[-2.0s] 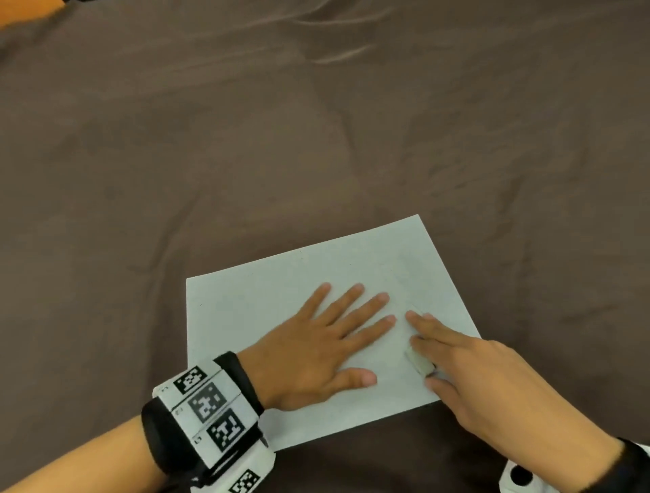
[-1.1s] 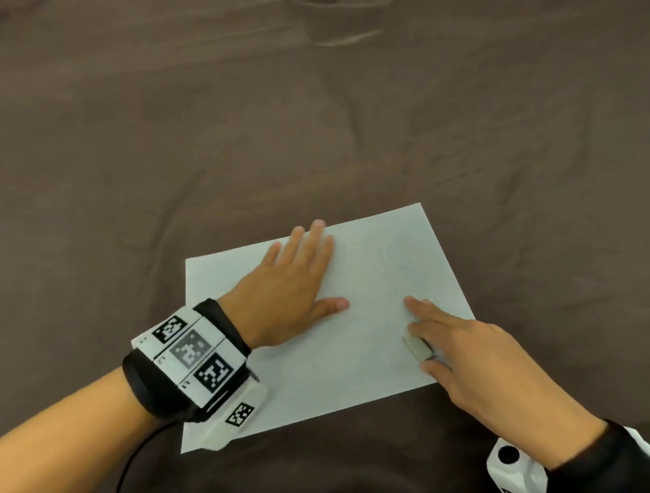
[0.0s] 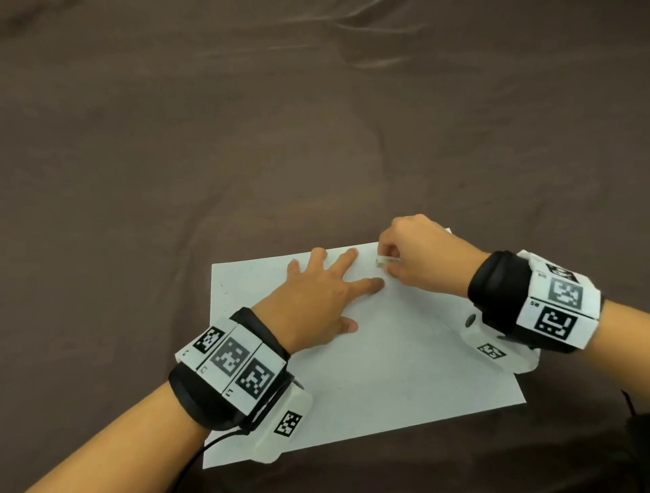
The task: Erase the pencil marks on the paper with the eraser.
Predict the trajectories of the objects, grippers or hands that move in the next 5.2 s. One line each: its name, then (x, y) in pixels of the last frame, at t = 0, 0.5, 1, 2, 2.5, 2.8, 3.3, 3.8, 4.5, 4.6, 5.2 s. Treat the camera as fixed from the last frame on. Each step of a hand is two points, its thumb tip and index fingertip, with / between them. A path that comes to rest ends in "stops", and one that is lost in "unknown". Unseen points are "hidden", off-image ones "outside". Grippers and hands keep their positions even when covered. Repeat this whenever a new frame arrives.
small white eraser: (387, 261) (373, 260) (371, 252) (394, 258) (399, 260) (403, 267) hidden hidden hidden hidden hidden
left hand: (358, 321)/(383, 275) (355, 320)/(387, 278) (353, 321)/(387, 280) (356, 325)/(362, 262) (348, 344)/(360, 279) (347, 349)/(365, 282) (344, 347)/(374, 277) (344, 345)/(382, 278) (342, 345)/(384, 279) stops
right hand: (378, 259)/(384, 260) (378, 258)/(391, 262) (372, 257)/(390, 257) (388, 258)/(407, 261) (397, 257)/(416, 260) (400, 266)/(421, 272) (390, 281)/(410, 284) (409, 269)/(427, 272) (398, 292)/(420, 297) (412, 270)/(433, 276) (388, 258)/(404, 265)

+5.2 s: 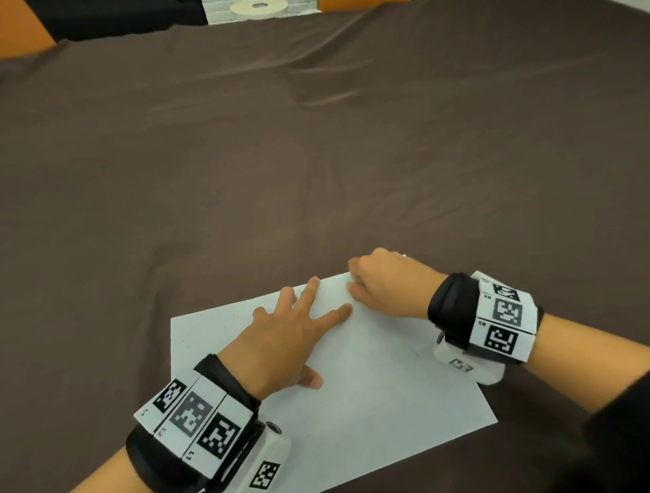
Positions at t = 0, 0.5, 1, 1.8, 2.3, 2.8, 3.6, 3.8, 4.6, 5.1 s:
small white eraser: hidden hidden (369, 269) (388, 274) hidden hidden hidden hidden (381, 301) (380, 316)
left hand: (322, 373)/(356, 301) (322, 374)/(357, 307) (322, 372)/(360, 306) (353, 365)/(358, 309) (357, 364)/(361, 273) (355, 365)/(362, 274) (353, 365)/(361, 275) (353, 365)/(363, 275) (354, 364)/(370, 279) (354, 364)/(370, 278)
right hand: (353, 280)/(368, 285) (332, 287)/(344, 290) (367, 267)/(383, 270) (382, 271)/(400, 275) (364, 305)/(366, 295) (376, 281)/(390, 281) (370, 310)/(384, 310) (369, 312)/(383, 309) (378, 299)/(392, 301) (378, 315)/(392, 316)

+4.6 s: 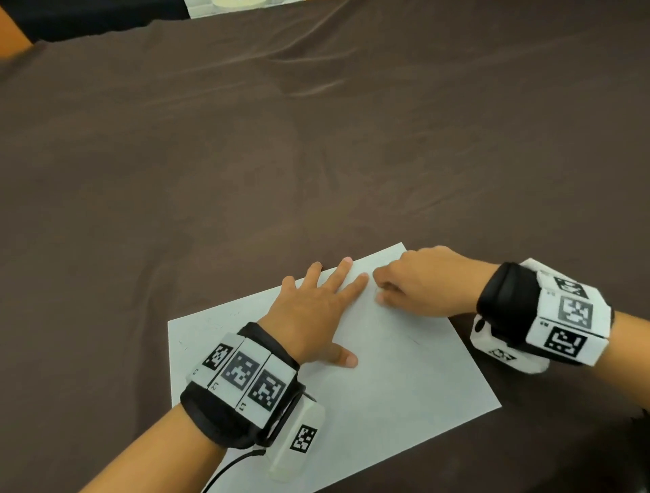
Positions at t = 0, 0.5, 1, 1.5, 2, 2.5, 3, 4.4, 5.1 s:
small white eraser: (379, 293) (379, 307) (378, 332) (384, 324) (383, 302) (389, 324) (378, 370) (389, 315) (375, 366)
left hand: (355, 357)/(367, 270) (354, 357)/(367, 270) (354, 357)/(367, 270) (354, 358)/(367, 271) (354, 356)/(367, 270) (374, 393)/(378, 291) (375, 396)/(368, 285) (375, 404)/(368, 285) (374, 405)/(369, 286)
right hand: (376, 290)/(391, 292) (377, 306)/(391, 307) (377, 327)/(393, 326) (383, 320)/(401, 319) (381, 296)/(400, 300) (387, 322)/(408, 324) (373, 366)/(394, 359) (383, 318)/(392, 318) (368, 367)/(388, 366)

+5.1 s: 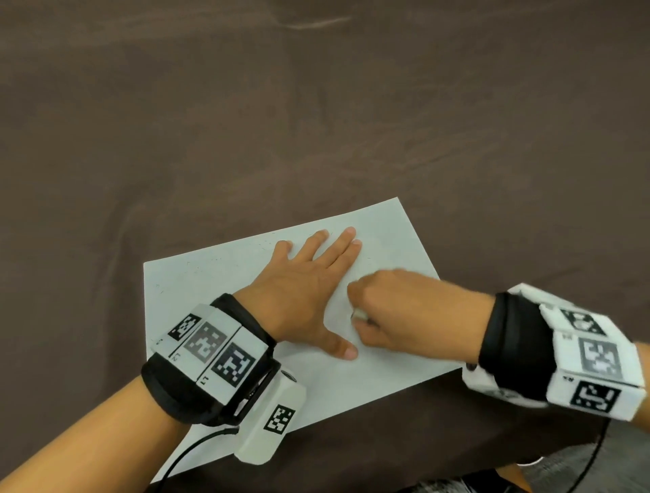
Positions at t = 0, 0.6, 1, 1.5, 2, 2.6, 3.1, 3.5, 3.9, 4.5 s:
small white eraser: (360, 316) (378, 301) (381, 297) (381, 240) (370, 246) (414, 349) (417, 353) stops
left hand: (356, 355)/(359, 239) (349, 364)/(358, 240) (347, 368)/(358, 239) (347, 368)/(358, 239) (348, 367)/(359, 237) (380, 375)/(404, 302) (363, 315)/(372, 260) (367, 290)/(367, 239) (354, 275)/(345, 224) (367, 389)/(389, 326)
right hand: (352, 318)/(374, 316) (372, 301)/(394, 303) (373, 301)/(393, 300) (381, 242)/(398, 245) (371, 248)/(387, 248) (416, 379)/(392, 326) (419, 353)/(379, 319) (415, 353)/(380, 312) stops

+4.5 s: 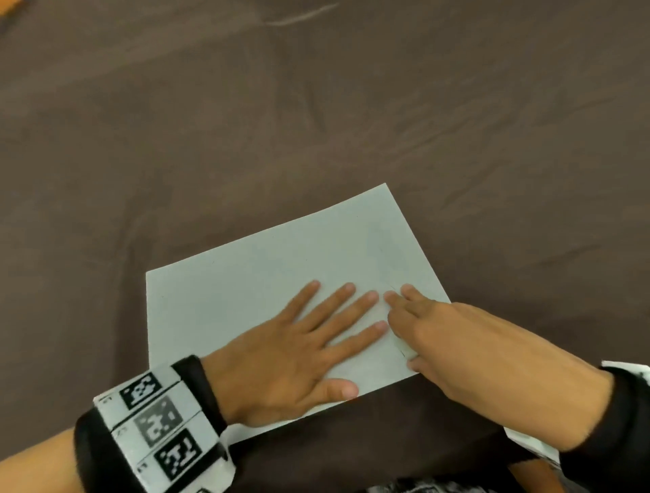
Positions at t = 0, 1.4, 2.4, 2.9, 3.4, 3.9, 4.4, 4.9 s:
small white eraser: (406, 349) (368, 311) (364, 331) (356, 345) (397, 301) (368, 281) (372, 280) (375, 249)
left hand: (354, 383)/(377, 318) (331, 387)/(360, 268) (328, 397)/(360, 266) (333, 395)/(360, 264) (355, 363)/(364, 263) (364, 343)/(347, 235) stops
right hand: (408, 349)/(370, 307) (355, 306)/(366, 309) (348, 332)/(374, 336) (336, 342)/(367, 348) (388, 306)/(399, 310) (358, 287)/(365, 281) (364, 290)/(371, 282) (367, 261)/(371, 253)

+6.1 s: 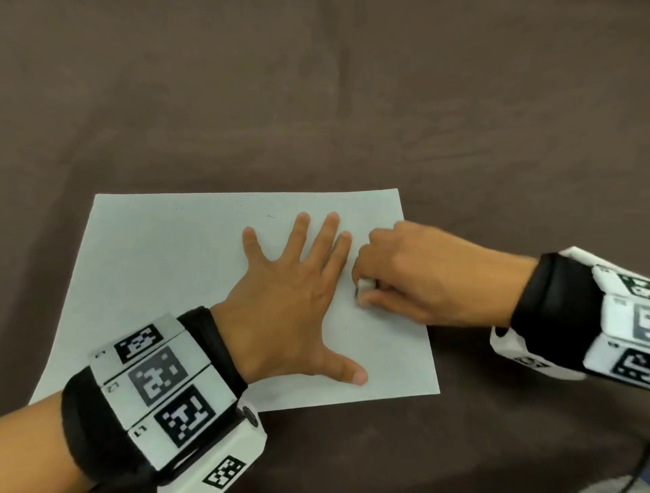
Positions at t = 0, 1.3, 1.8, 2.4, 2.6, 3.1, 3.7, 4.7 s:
small white eraser: (366, 289) (362, 291) (374, 260) (378, 298) (384, 278) (378, 294) (392, 308) (403, 344)
left hand: (366, 375)/(346, 233) (368, 379)/(339, 231) (367, 378)/(339, 230) (367, 377)/(338, 230) (365, 379)/(345, 232) (365, 390)/(365, 246) (367, 389)/(364, 246) (373, 385)/(366, 243)
right hand: (354, 296)/(363, 290) (348, 298)/(364, 295) (360, 269)/(376, 266) (364, 302)/(384, 301) (375, 282)/(390, 281) (373, 299)/(390, 303) (380, 313)/(403, 321) (429, 372)/(412, 340)

